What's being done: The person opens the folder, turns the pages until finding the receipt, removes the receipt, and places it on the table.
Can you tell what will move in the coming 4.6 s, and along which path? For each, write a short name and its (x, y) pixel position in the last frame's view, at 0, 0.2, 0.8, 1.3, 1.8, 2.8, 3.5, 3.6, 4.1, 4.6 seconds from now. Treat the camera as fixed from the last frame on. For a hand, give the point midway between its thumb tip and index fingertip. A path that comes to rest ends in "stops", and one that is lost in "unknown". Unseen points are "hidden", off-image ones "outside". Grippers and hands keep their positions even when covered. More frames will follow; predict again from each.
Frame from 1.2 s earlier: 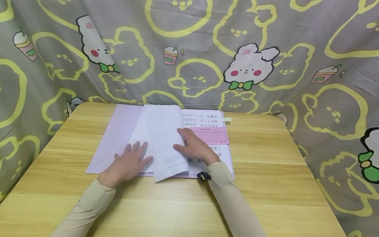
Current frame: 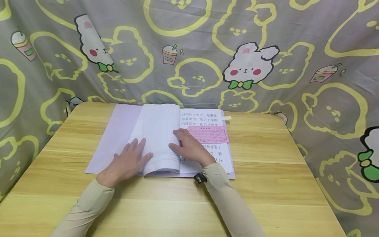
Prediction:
left hand: (147, 147) (147, 147) (147, 155) (147, 155) unknown
right hand: (171, 138) (171, 140) (172, 143) (199, 129) (228, 127) (225, 134) (222, 136) (222, 136) (223, 135) (227, 132)

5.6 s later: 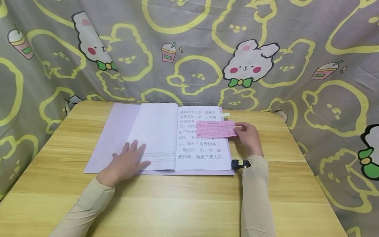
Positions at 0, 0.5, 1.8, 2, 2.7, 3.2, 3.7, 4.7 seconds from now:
pink paper receipt: (216, 129) (218, 127) (233, 130) (236, 130) (245, 132) stops
right hand: (236, 127) (238, 126) (254, 128) (257, 129) (266, 132) (266, 133) (266, 131) (231, 168)

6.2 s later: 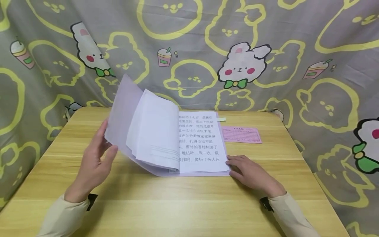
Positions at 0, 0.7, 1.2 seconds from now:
purple folder with white pages: (170, 136) (186, 137) hidden
left hand: (110, 135) (156, 144) unknown

